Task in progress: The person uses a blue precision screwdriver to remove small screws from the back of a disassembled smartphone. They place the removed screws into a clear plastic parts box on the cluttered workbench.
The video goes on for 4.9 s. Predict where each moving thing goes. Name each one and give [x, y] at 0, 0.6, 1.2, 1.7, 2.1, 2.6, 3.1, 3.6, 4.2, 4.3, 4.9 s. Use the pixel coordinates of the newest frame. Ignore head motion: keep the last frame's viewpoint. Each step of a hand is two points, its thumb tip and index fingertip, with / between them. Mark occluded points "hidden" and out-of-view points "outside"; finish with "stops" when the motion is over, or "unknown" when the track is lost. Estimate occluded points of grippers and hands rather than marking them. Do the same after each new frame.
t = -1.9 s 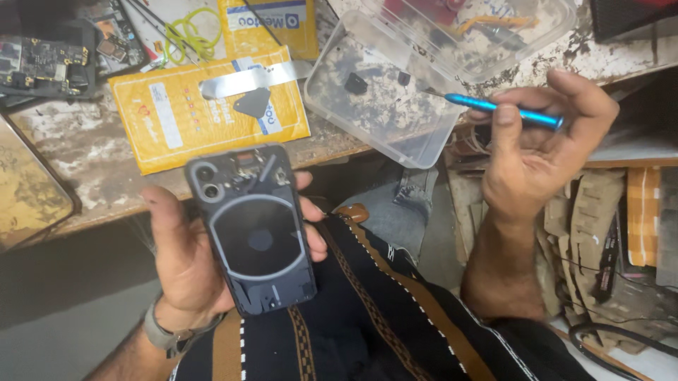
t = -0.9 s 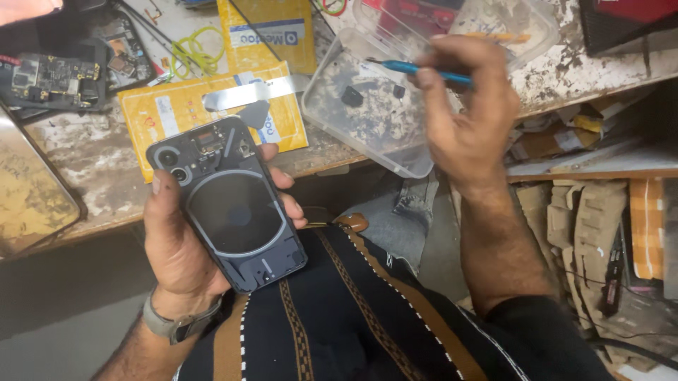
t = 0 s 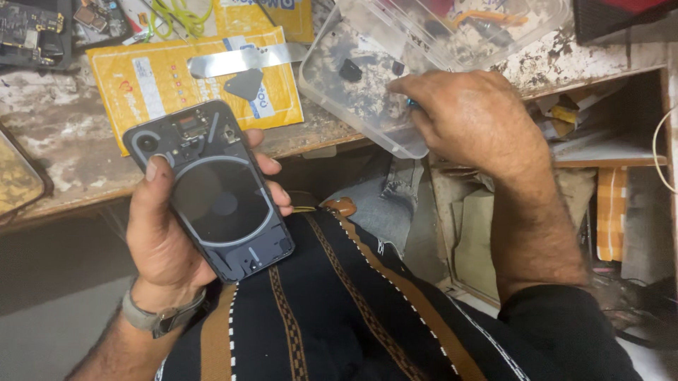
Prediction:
dark smartphone with exposed back: [210, 192] [218, 196] [217, 194] [218, 196] [222, 198] [225, 194] [224, 199] [222, 196] [238, 207] [234, 206] [235, 201]
blue precision screwdriver: [411, 103] [404, 103] [410, 104] [465, 76] [497, 60] [458, 80] [449, 84] [456, 76] [355, 132] [348, 134] [345, 143]
left hand: [149, 158]/[253, 138] [164, 163]/[261, 141] [166, 160]/[262, 141] [159, 162]/[261, 141] [121, 158]/[254, 136] [112, 150]/[265, 141] [113, 149]/[261, 144] [122, 148]/[254, 129] [239, 173]/[236, 134] [238, 173]/[235, 139] [242, 169]/[245, 153]
right hand: [415, 105]/[398, 83] [414, 104]/[382, 75] [418, 103]/[382, 79] [448, 82]/[448, 79] [499, 41]/[510, 35] [451, 70]/[484, 56] [442, 76]/[475, 62] [446, 70]/[487, 50] [355, 129]/[393, 104] [346, 133]/[384, 114] [345, 141]/[383, 123]

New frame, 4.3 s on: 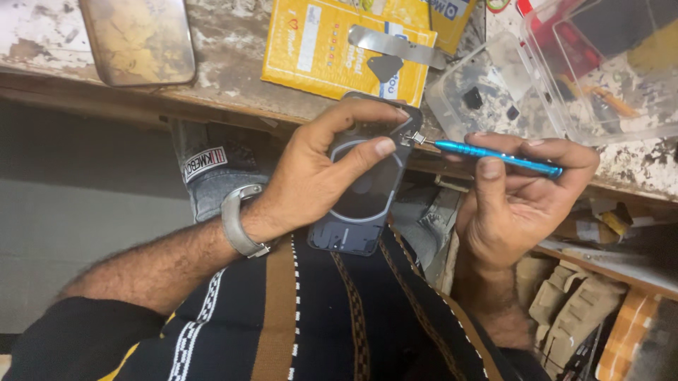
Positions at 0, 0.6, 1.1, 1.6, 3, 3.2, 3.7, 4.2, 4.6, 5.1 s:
dark smartphone with exposed back: [366, 176] [368, 172] [367, 172] [367, 171] [350, 168] [353, 161] [363, 163] [360, 169] [362, 172] [358, 184]
blue precision screwdriver: [490, 156] [485, 163] [484, 168] [479, 169] [524, 170] [498, 178] [508, 160] [519, 164] [516, 170] [509, 175]
left hand: [387, 149]/[397, 119] [392, 147]/[396, 135] [390, 146]/[393, 134] [389, 146]/[393, 134] [301, 92]/[383, 75] [305, 82]/[384, 68] [323, 83]/[403, 75] [329, 94]/[397, 88] [378, 144]/[397, 129] [380, 168]/[353, 110]
right hand: [493, 154]/[535, 152] [486, 161]/[534, 159] [479, 163]/[530, 165] [475, 167]/[526, 169] [521, 174]/[571, 181] [502, 178]/[550, 181] [511, 164]/[554, 170] [522, 166]/[566, 172] [521, 168]/[564, 176] [517, 174]/[550, 178]

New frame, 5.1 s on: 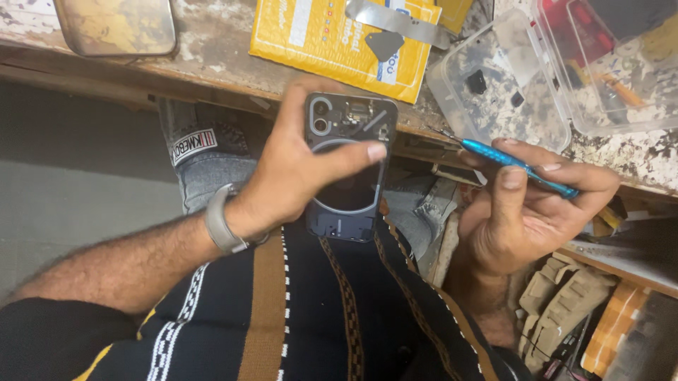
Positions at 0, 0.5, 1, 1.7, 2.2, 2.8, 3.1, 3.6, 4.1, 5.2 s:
blue precision screwdriver: [511, 164] [473, 152] [465, 174] [510, 164] [468, 173] [453, 180] [469, 173] [425, 168] [419, 162] [403, 165]
left hand: [374, 152]/[346, 87] [381, 175]/[362, 99] [381, 187]/[375, 138] [362, 167]/[359, 145] [377, 188]/[350, 117] [383, 189]/[338, 77] [378, 191]/[336, 77] [373, 199]/[342, 91] [373, 204]/[345, 90] [377, 207]/[350, 93]
right hand: [520, 163]/[554, 169] [494, 155]/[498, 149] [485, 174]/[491, 166] [529, 169]/[537, 161] [489, 178]/[497, 169] [473, 181]/[484, 170] [487, 174]/[498, 165] [440, 180]/[479, 184] [432, 176]/[467, 177] [409, 183]/[427, 171]

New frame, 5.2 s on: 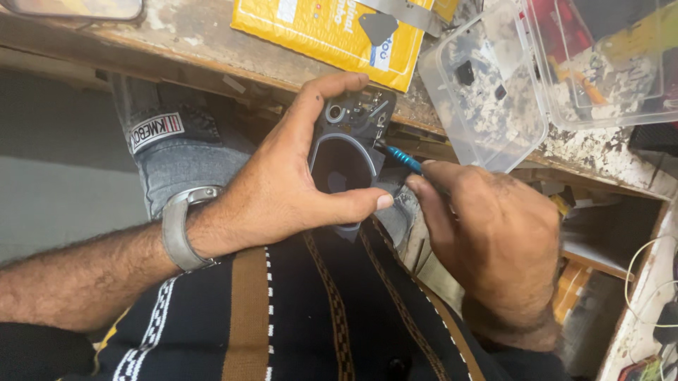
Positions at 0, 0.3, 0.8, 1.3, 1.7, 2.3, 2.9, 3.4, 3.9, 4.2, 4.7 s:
dark smartphone with exposed back: [347, 162] [349, 163] [348, 163] [346, 164] [358, 163] [367, 162] [367, 171] [359, 156] stops
blue precision screwdriver: [409, 162] [412, 162] [412, 160] [408, 160] [411, 162] [579, 144] [565, 142] [491, 173] [462, 171] stops
left hand: [380, 205]/[356, 80] [380, 205]/[357, 80] [380, 208]/[356, 80] [376, 206]/[353, 82] [383, 209]/[366, 85] [379, 192]/[371, 77] [387, 186]/[380, 89] [373, 144]/[385, 127] [373, 142]/[379, 122] [373, 137]/[376, 126] [371, 140]/[381, 118]
right hand: [412, 181]/[436, 170] [416, 178]/[432, 162] [414, 180]/[432, 160] [407, 180]/[426, 159] [411, 203]/[413, 170] [573, 138]/[615, 138] [569, 132]/[599, 134] [497, 164]/[549, 178] [464, 167]/[521, 174] [456, 168]/[509, 178] [454, 170]/[510, 175]

